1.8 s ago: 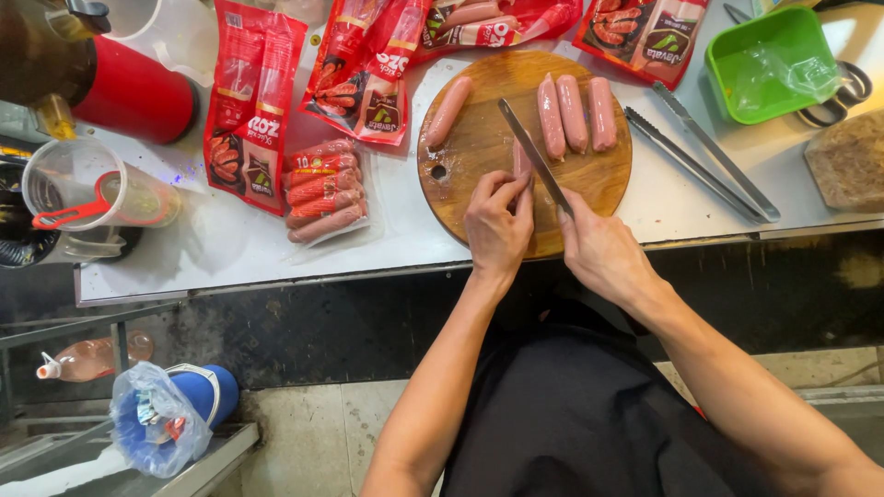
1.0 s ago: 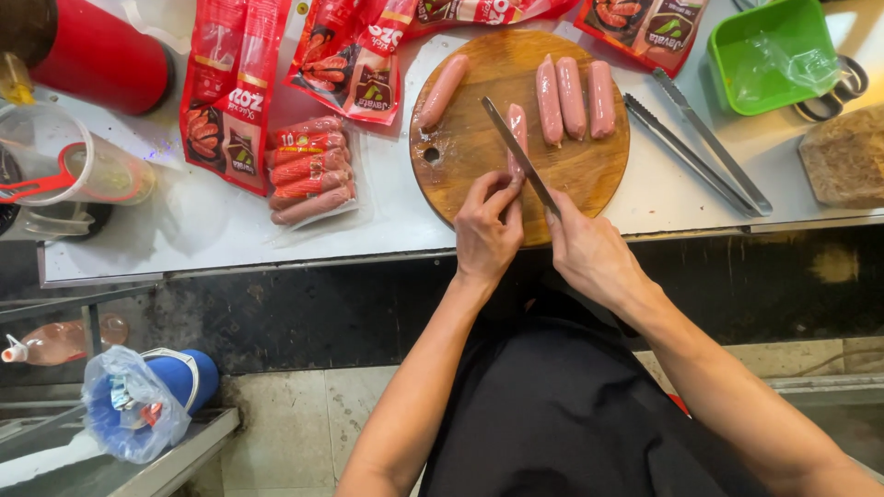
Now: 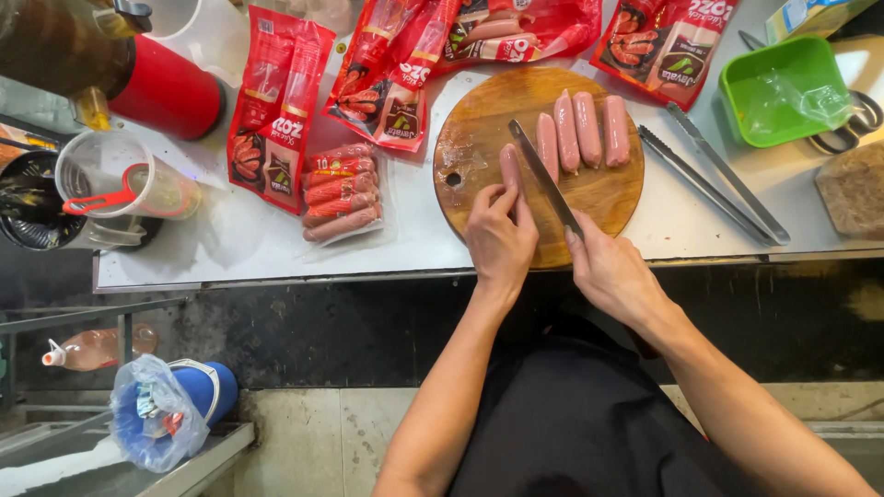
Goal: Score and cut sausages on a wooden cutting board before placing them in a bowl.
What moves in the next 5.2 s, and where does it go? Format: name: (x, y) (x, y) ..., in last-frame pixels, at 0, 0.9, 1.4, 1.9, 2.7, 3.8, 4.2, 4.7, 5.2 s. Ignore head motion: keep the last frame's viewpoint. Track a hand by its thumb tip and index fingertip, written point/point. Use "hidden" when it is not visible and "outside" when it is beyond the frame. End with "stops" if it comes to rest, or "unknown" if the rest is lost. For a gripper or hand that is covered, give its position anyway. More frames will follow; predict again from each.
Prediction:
cleaver with wooden handle: (552, 192) (534, 190) (549, 189) (556, 186) (525, 178) (659, 171) (727, 168) hidden hidden
pink sausage: (511, 175) (512, 169) (515, 176) (518, 174) (509, 184) (537, 146) hidden hidden hidden
bunch of pink sausages: (588, 130) (588, 130) (588, 130) (588, 130) (588, 130) (588, 130) (571, 141) (539, 142) (646, 131)
left hand: (520, 196)/(517, 178) (515, 217)/(516, 194) (527, 208)/(525, 188) (524, 190)/(511, 191) (516, 210)/(515, 192) (559, 160)/(509, 112) (587, 93)/(526, 50) (598, 90)/(559, 67) (633, 152)/(645, 130)
right hand: (571, 235)/(567, 213) (555, 234)/(550, 205) (566, 239)/(563, 214) (571, 230)/(570, 215) (545, 220)/(542, 190) (653, 204)/(648, 182) (654, 151)/(639, 153) (537, 114)/(524, 116) (741, 261)/(733, 260)

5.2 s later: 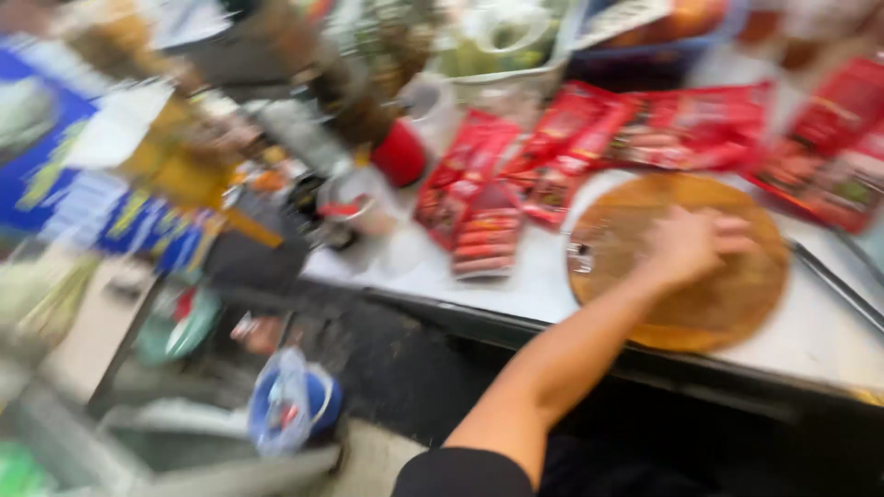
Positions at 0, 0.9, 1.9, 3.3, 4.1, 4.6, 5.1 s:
bunch of pink sausages: (724, 235) outside outside hidden hidden hidden hidden
opened red sausage package: (687, 127) (687, 127) (687, 127) (687, 127) (787, 90) (803, 95) (824, 76)
left hand: (714, 255)/(731, 237) outside unknown
right hand: (871, 407)/(861, 405) outside outside outside outside outside unknown

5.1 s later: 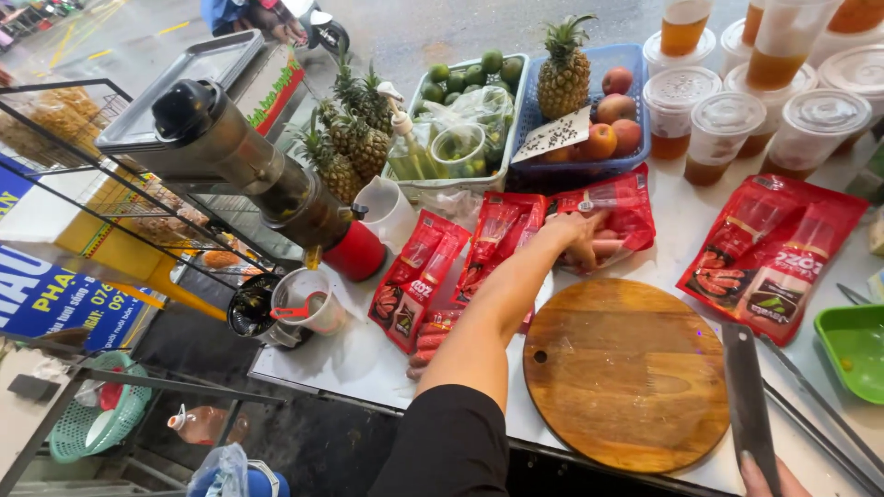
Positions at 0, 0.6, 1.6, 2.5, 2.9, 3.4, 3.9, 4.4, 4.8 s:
cleaver with wooden handle: (743, 418) (724, 413) (663, 378) (666, 371) (666, 379) (662, 360) (649, 347) (645, 350) (645, 364)
opened red sausage package: (602, 217) (581, 206) (563, 230) stops
pink sausage: hidden hidden (575, 355) (604, 345) (609, 339) (630, 343) (631, 344) stops
pink sausage: hidden hidden hidden (558, 350) (537, 357) stops
pink sausage with loose casing tip: hidden hidden (571, 305) (562, 309) (551, 319) stops
pink sausage: hidden hidden (556, 296) (527, 313) (519, 322) stops
left hand: (587, 273)/(606, 209) (593, 259)/(598, 212) (577, 315)/(553, 284) (577, 360)/(556, 309) (611, 347)/(617, 336) (636, 363)/(640, 333) (633, 371)/(637, 353) (628, 376)/(633, 360) (627, 376)/(632, 363)

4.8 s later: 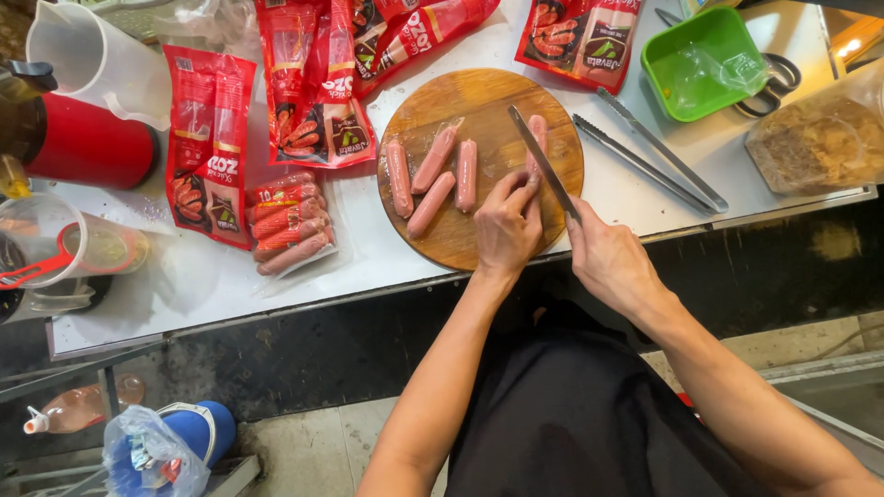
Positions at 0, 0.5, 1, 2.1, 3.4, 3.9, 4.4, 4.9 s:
cleaver with wooden handle: (551, 174) (577, 159) (573, 160) (551, 153) (546, 170) (529, 171) (517, 180) (548, 168)
pink sausage: (536, 149) (536, 145) (523, 140) (539, 143) (543, 118) stops
pink sausage: (466, 175) (466, 175) (466, 175) (466, 175) (507, 165) (504, 168) (506, 158) (504, 153)
left hand: (534, 193)/(536, 176) (551, 177)/(543, 151) (537, 162)/(526, 148) (534, 186)/(536, 166) (515, 185)/(514, 166) (514, 203)/(511, 184) (510, 201)/(510, 182) (512, 174)/(496, 169)
right hand: (569, 223)/(565, 196) (590, 206)/(589, 182) (583, 204)/(582, 180) (566, 197)/(563, 173) (568, 216)/(564, 189) (548, 218)/(545, 194) (544, 227)/(538, 197) (565, 214)/(562, 193)

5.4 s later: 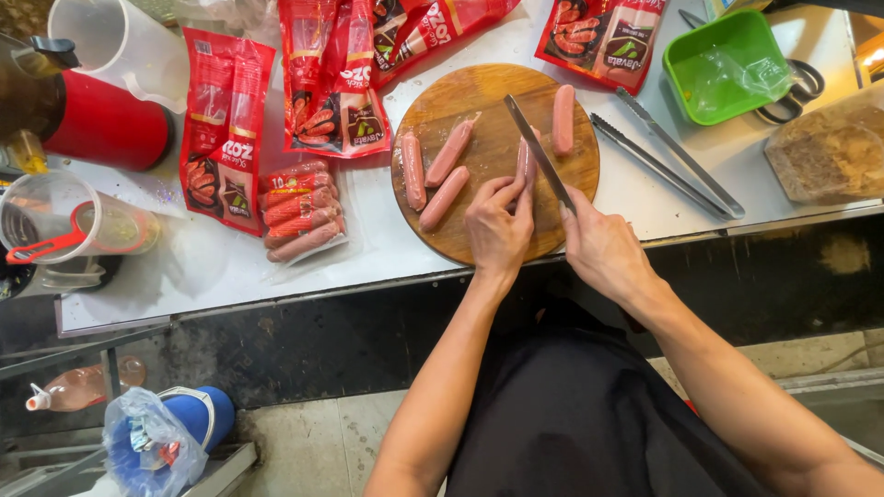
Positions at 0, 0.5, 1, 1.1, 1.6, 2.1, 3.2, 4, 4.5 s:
cleaver with wooden handle: (547, 168) (538, 162) (555, 160) (553, 163) (551, 173) (542, 175) (528, 188) (533, 184) (512, 183)
pink sausage: (526, 162) (528, 155) (544, 152) stops
pink sausage: (443, 197) (443, 197) (443, 197) (443, 197) (508, 178) (522, 175) (520, 168) (502, 179) (494, 174)
left hand: (527, 190)/(522, 177) (525, 199)/(524, 179) (525, 188)/(525, 172) (507, 194)/(507, 176) (515, 200)/(513, 155) (530, 192)/(528, 176) (522, 213)/(522, 192) (504, 197)/(501, 184) (502, 213)/(501, 194)
right hand: (563, 212)/(561, 188) (557, 213)/(554, 186) (569, 209)/(567, 187) (569, 213)/(566, 191) (568, 220)/(564, 199) (565, 222)/(560, 191) (551, 234)/(545, 204) (552, 227)/(548, 199) (533, 227)/(529, 196)

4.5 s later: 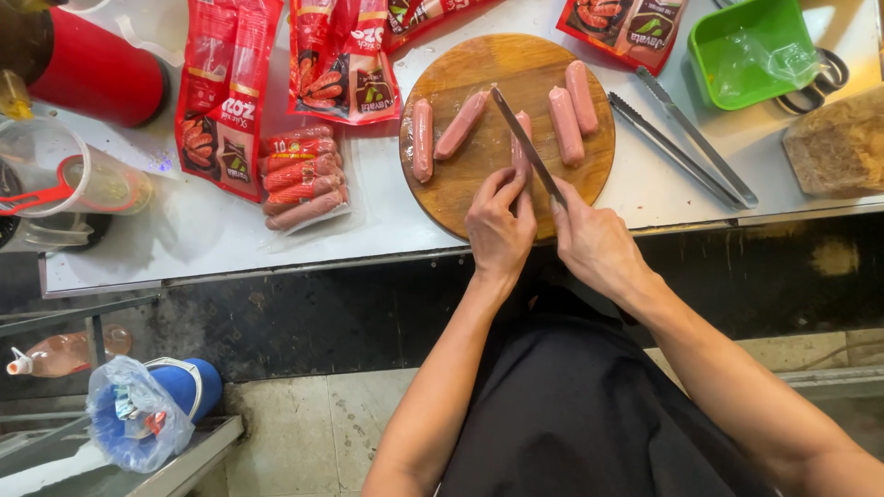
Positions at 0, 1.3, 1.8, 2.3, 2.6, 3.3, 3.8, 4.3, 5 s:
cleaver with wooden handle: (536, 159) (563, 147) (533, 163) (524, 148) (528, 165) (518, 167) (555, 154) (545, 159) (525, 159)
pink sausage: (521, 146) (534, 110) stops
pink sausage with loose casing tip: (461, 124) (473, 112) (508, 151) (510, 152) (511, 151) (510, 144) (505, 141) (499, 146) (493, 146)
left hand: (523, 189)/(523, 170) (482, 135)/(455, 91) (518, 176)/(516, 159) (518, 191)/(517, 173) (515, 194)/(514, 174) (513, 195)/(512, 169) (520, 164)/(504, 153) (503, 163)/(495, 146) (506, 171)/(503, 154)
right hand: (555, 205)/(552, 174) (578, 197)/(576, 177) (555, 210)/(550, 180) (548, 195)/(543, 164) (549, 206)/(542, 174) (545, 214)/(537, 183) (572, 200)/(569, 177) (564, 203)/(560, 176) (547, 203)/(542, 172)

